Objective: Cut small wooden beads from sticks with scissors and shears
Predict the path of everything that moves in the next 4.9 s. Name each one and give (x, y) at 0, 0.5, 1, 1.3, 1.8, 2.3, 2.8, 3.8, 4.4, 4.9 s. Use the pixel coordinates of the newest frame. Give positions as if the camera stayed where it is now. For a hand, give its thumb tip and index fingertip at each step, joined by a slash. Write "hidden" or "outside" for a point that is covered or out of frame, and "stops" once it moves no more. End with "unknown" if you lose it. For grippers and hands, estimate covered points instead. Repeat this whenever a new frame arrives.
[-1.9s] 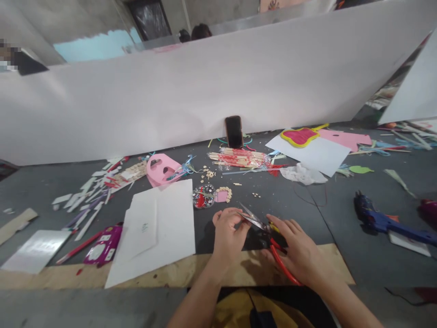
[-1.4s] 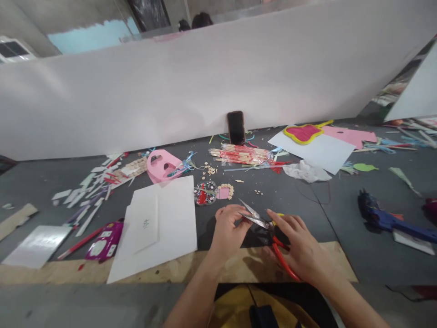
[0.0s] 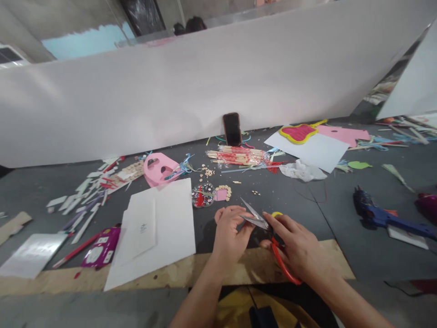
right hand: (266, 238)/(263, 214) (265, 237)/(263, 216) (264, 241)/(263, 214) (266, 238)/(262, 217) (262, 237)/(260, 214) (264, 239)/(260, 214) (264, 234)/(260, 218) (260, 240)/(258, 219) (258, 234)/(258, 219) (258, 235)/(259, 220)

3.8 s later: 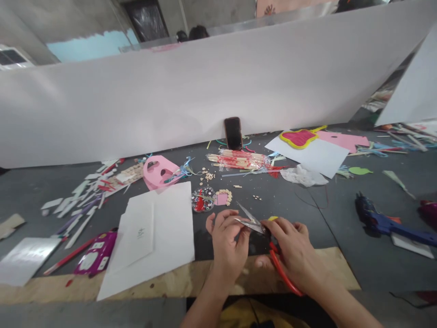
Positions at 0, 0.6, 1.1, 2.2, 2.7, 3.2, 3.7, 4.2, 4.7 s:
right hand: (262, 247)/(260, 225) (260, 240)/(260, 225) (260, 242)/(260, 225) (259, 245)/(260, 224) (262, 240)/(260, 226) (259, 241)/(258, 224) (258, 239)/(258, 223) (257, 240)/(259, 226) (262, 240)/(262, 228)

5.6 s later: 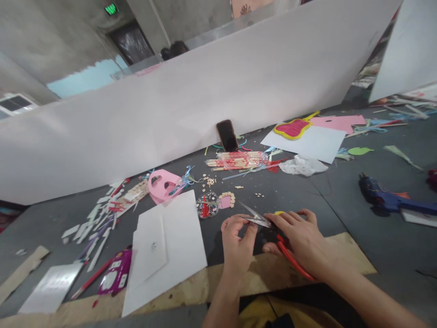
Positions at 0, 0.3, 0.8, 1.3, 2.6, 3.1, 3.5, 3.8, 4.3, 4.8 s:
left hand: (251, 221)/(254, 225) (253, 222)/(256, 226) (251, 222)/(257, 224) (254, 222)/(260, 230) (255, 225)/(261, 225) (257, 224)/(263, 225) (258, 223)/(266, 226) (257, 224)/(266, 226) (259, 227)/(267, 230) (256, 227)/(263, 228)
right hand: (267, 237)/(265, 217) (265, 239)/(265, 220) (266, 243)/(265, 217) (270, 240)/(269, 223) (269, 244)/(267, 216) (271, 235)/(269, 221) (268, 238)/(267, 218) (268, 245)/(267, 217) (270, 233)/(271, 226) (267, 254)/(266, 219)

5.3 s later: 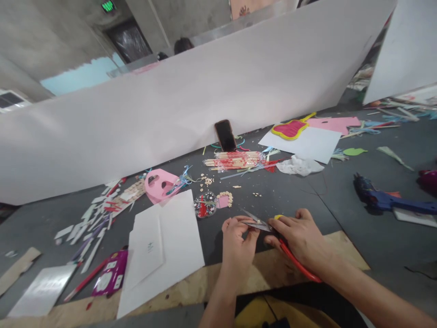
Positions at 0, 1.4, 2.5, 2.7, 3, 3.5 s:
right hand: (266, 234)/(269, 227) (265, 243)/(264, 219) (264, 242)/(265, 218) (265, 240)/(265, 220) (263, 243)/(262, 220) (265, 230)/(268, 225)

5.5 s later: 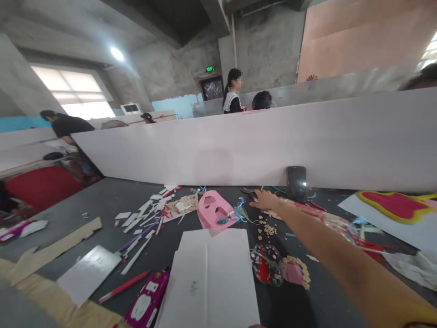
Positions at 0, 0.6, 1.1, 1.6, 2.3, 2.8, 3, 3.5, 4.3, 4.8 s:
red-handled pruning shears: (251, 195) (255, 174) (350, 189) outside outside outside outside outside outside outside
right hand: (255, 201)/(256, 195) (256, 179)/(258, 173) (344, 194)/(332, 195) outside outside outside outside outside outside unknown

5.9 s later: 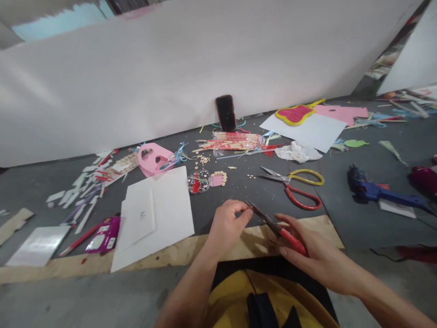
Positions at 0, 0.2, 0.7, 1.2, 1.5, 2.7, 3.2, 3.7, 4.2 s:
red-handled pruning shears: (279, 231) (280, 228) (272, 220) (269, 217) (268, 215) (266, 215) (269, 218) (266, 214) (271, 206)
short wooden stick piece: (249, 206) (252, 205) (245, 198) hidden hidden hidden (243, 196) stops
left hand: (251, 209)/(255, 213) (253, 207)/(256, 212) (243, 202)/(247, 205) (237, 202)/(247, 205) (238, 201)/(246, 202) (238, 200)/(247, 202) (242, 198)/(248, 205) (241, 198)/(248, 202) (239, 194)/(243, 199)
right hand: (281, 246)/(272, 221) (280, 242)/(277, 242) (273, 231)/(268, 224) (277, 227)/(267, 206) (276, 225)/(266, 204) (271, 226)/(262, 200) (271, 230)/(265, 208) (267, 223)/(269, 223) (273, 214)/(279, 221)

